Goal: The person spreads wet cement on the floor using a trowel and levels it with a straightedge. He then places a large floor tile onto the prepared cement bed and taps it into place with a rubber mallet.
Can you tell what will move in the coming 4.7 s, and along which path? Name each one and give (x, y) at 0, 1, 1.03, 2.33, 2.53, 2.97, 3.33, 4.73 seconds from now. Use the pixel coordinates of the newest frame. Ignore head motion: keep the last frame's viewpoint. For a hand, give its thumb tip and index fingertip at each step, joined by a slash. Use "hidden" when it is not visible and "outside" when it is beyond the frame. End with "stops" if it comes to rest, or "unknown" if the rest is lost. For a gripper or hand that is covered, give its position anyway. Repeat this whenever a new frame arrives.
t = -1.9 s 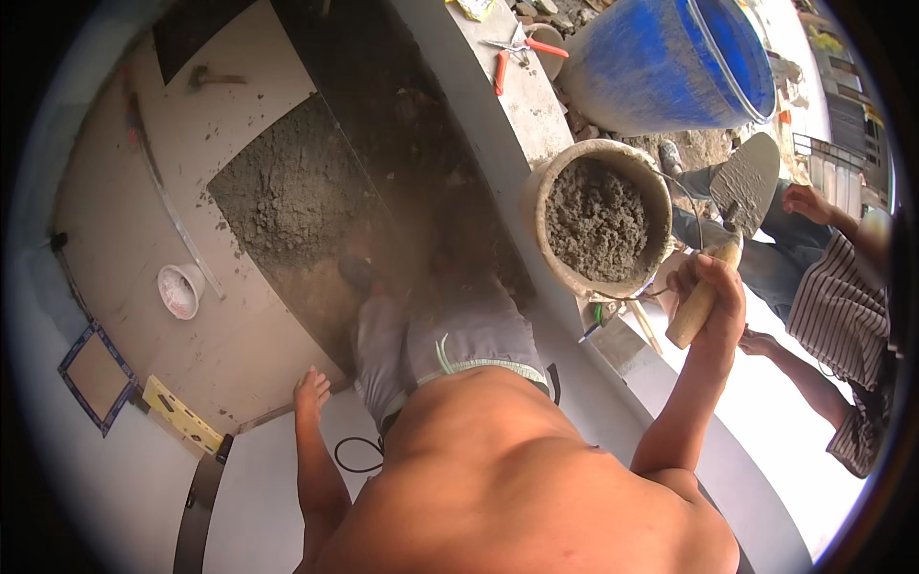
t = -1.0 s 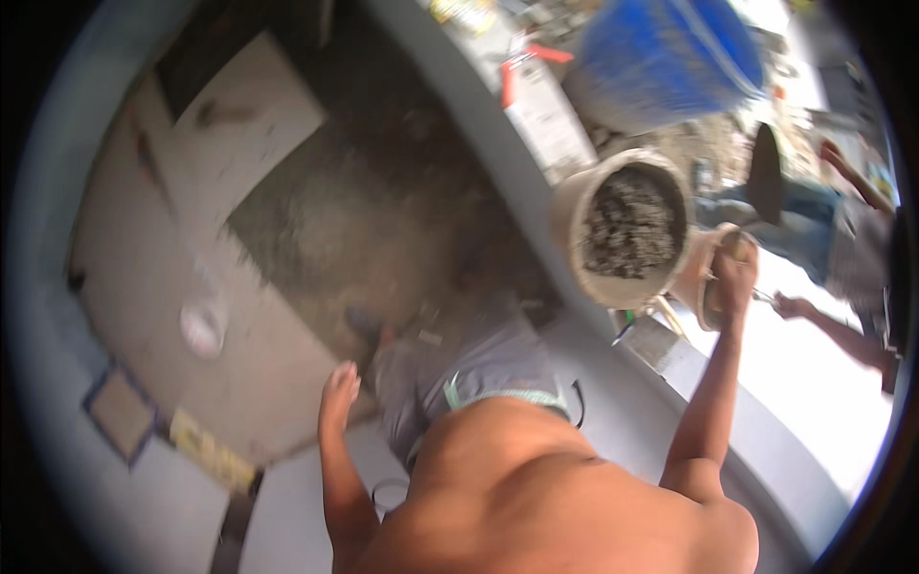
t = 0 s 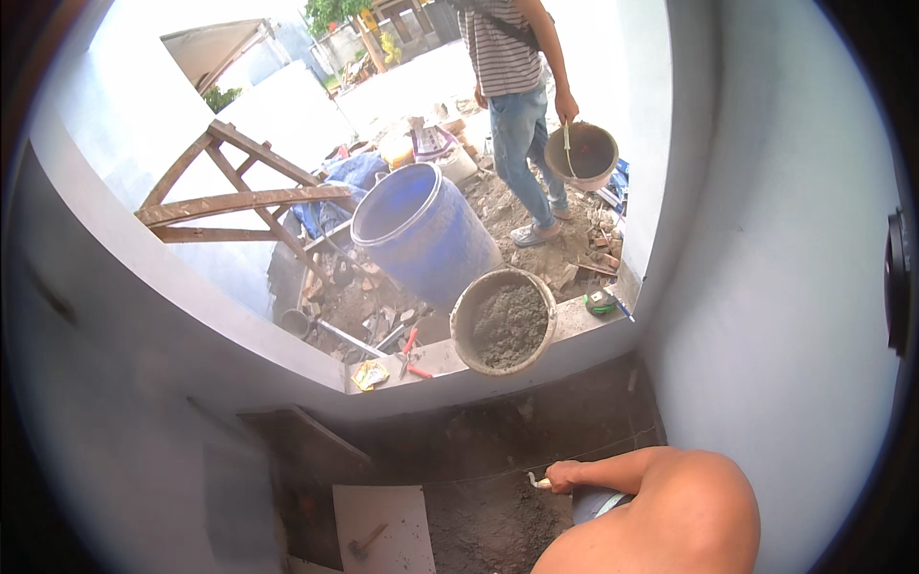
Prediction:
wooden-handled trowel: (528, 478) (486, 480) (488, 481) (453, 489) (457, 482) (452, 506) (487, 521) (480, 535)
left hand: (501, 553)/(508, 552) (568, 514)/(560, 515) (569, 516)/(561, 516) outside outside outside outside outside
right hand: (557, 489)/(557, 484) (510, 473)/(508, 462) (510, 473)/(508, 462) (475, 489)/(475, 482) (470, 483)/(467, 474) (467, 499)/(466, 487) (497, 517)/(497, 506) (495, 516)/(489, 516)

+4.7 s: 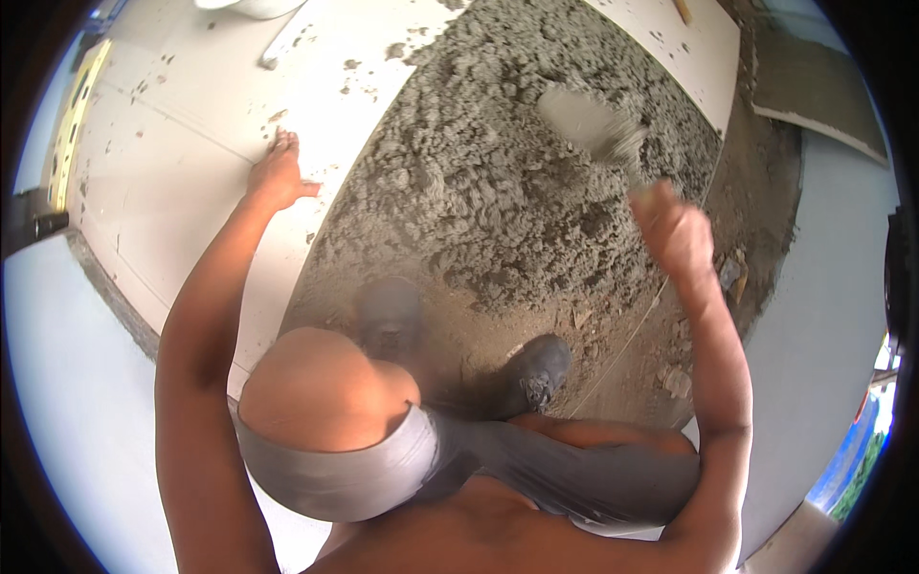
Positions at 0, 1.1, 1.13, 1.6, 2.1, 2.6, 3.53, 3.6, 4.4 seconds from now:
wooden-handled trowel: (610, 141) (667, 167) (642, 165) (627, 104) (655, 111) (673, 179) (616, 210) (564, 246) (672, 168)
right hand: (630, 212)/(639, 201) (656, 222)/(656, 211) (647, 217)/(646, 204) (620, 161)/(633, 166) (644, 156)/(647, 160) (676, 220)/(680, 221) (620, 266)/(631, 277) (598, 281)/(613, 287) (686, 207)/(692, 218)

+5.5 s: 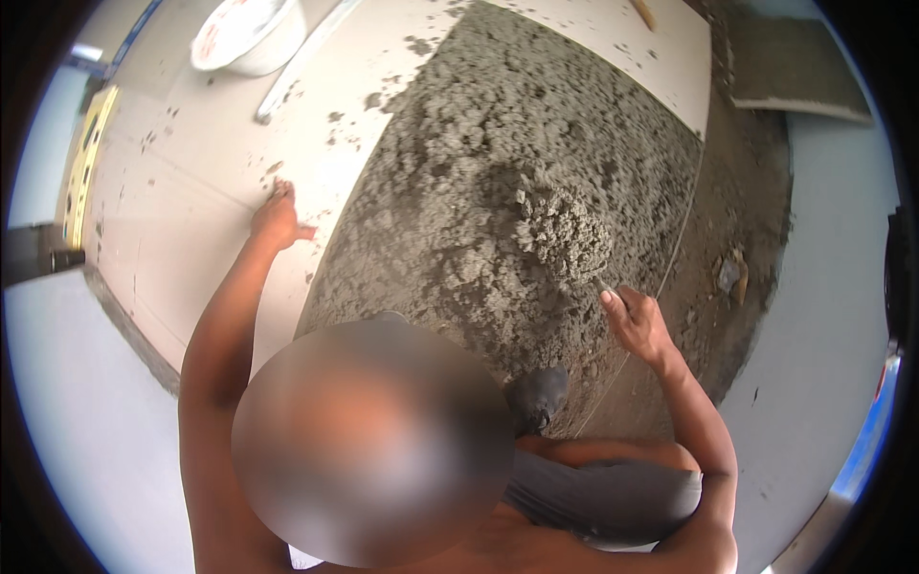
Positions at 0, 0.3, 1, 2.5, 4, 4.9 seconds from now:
wooden-handled trowel: (577, 255) (475, 210) (550, 245) (404, 233) (392, 261) (383, 257)
left hand: (309, 237)/(282, 182) (315, 237)/(288, 182) (315, 236)/(288, 182) (323, 236)/(292, 182) (271, 245)/(239, 211) (275, 247)/(239, 210)
right hand: (600, 295)/(616, 309) (515, 258)/(511, 262) (570, 261)/(586, 253) (434, 241)/(443, 264) (440, 257)/(446, 267) (425, 270)/(433, 263)

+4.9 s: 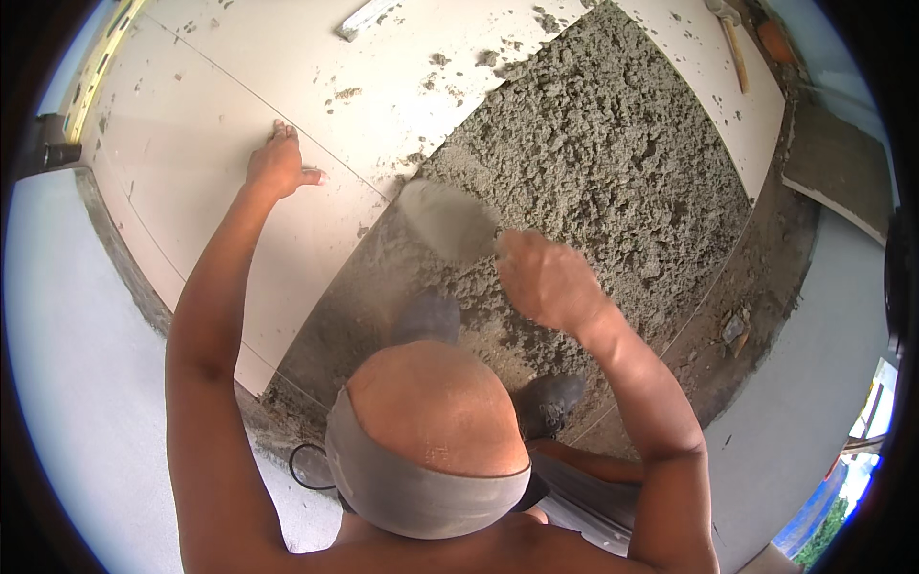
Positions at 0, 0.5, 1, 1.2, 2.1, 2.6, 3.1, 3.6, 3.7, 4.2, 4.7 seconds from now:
wooden-handled trowel: (467, 231) (611, 81) (401, 184) (521, 58) (621, 82) (568, 109) (657, 187) (619, 176) (623, 141) (574, 275) (532, 319)
left hand: (319, 179)/(284, 127) (322, 183)/(286, 129) (322, 185)/(286, 131) (320, 186)/(285, 133) (314, 195)/(281, 141) (310, 186)/(281, 134) (309, 179)/(281, 128) (311, 181)/(278, 129) (314, 178)/(280, 126) (309, 176)/(278, 123) (296, 176)/(269, 125)
right hand: (514, 259)/(518, 253) (631, 115)/(637, 114) (438, 192)/(445, 190) (538, 98)/(535, 100) (663, 109)/(660, 94) (585, 133)/(577, 139) (651, 212)/(639, 218) (630, 218)/(625, 230) (630, 189)/(635, 192) (629, 300)/(617, 286) (574, 342)/(548, 330)

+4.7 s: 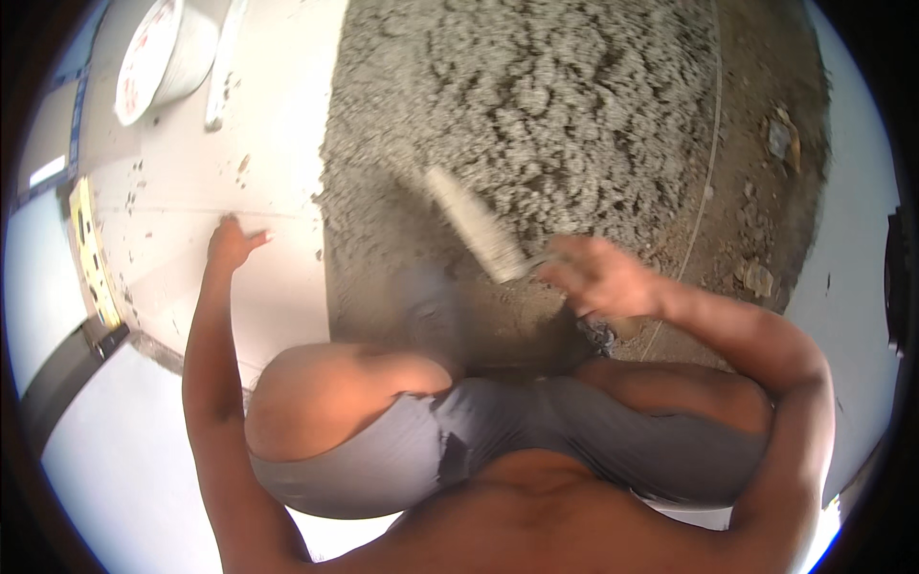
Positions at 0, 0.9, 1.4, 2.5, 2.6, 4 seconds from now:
wooden-handled trowel: (497, 250) (498, 191) (627, 194) (692, 76) (686, 67) (708, 9)
right hand: (547, 255)/(535, 248) (534, 230)/(534, 226) (640, 224)/(636, 236) (727, 120)/(726, 108) (725, 111)/(722, 99) (705, 11)/(701, 28)

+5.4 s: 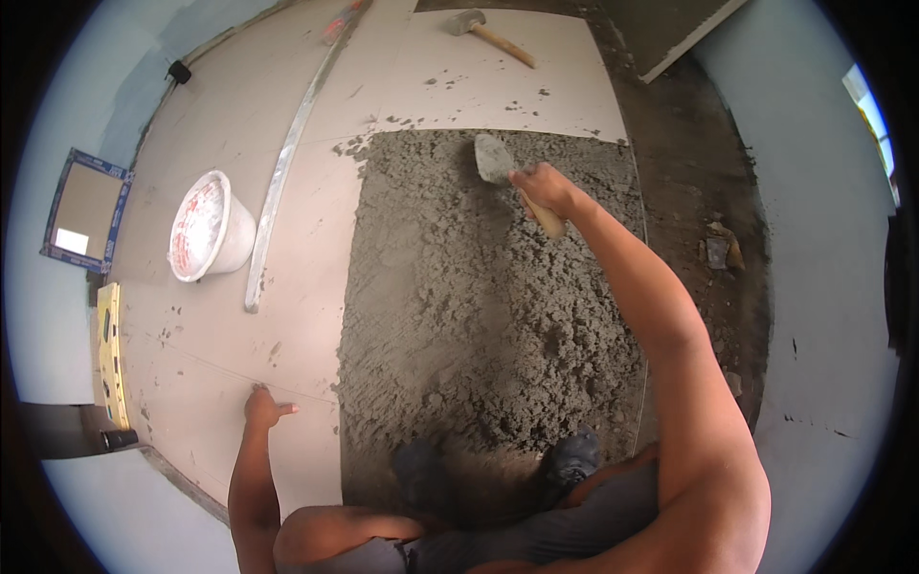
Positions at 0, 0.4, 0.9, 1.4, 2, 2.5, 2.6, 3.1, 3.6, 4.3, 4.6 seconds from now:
wooden-handled trowel: (503, 168) (440, 170) (523, 148) (481, 262) (479, 171) (476, 223) (471, 183) (420, 142) (427, 217) (621, 291) (623, 303)
long metal straightedge: (289, 148) (289, 148) (289, 148) (289, 148) (289, 148) (289, 148) (289, 148) (289, 148) (289, 148) (261, 197) (256, 237)
left hand: (298, 412)/(257, 385) (297, 414)/(257, 388) (297, 413)/(255, 385) (295, 413)/(255, 387) (303, 407)/(261, 382) (300, 414)/(259, 388) (299, 415)/(257, 388) (301, 414)/(259, 387) (298, 414)/(258, 388) (262, 287)/(256, 286) (259, 357)/(255, 351)
right hand: (512, 177)/(521, 193) (470, 178)/(472, 179) (539, 160)/(544, 162) (513, 265)/(520, 271) (488, 221)/(499, 215) (492, 208)/(501, 205) (493, 193)/(503, 189) (438, 146)/(445, 146) (449, 220)/(467, 221) (647, 342)/(656, 322) (648, 356)/(660, 336)

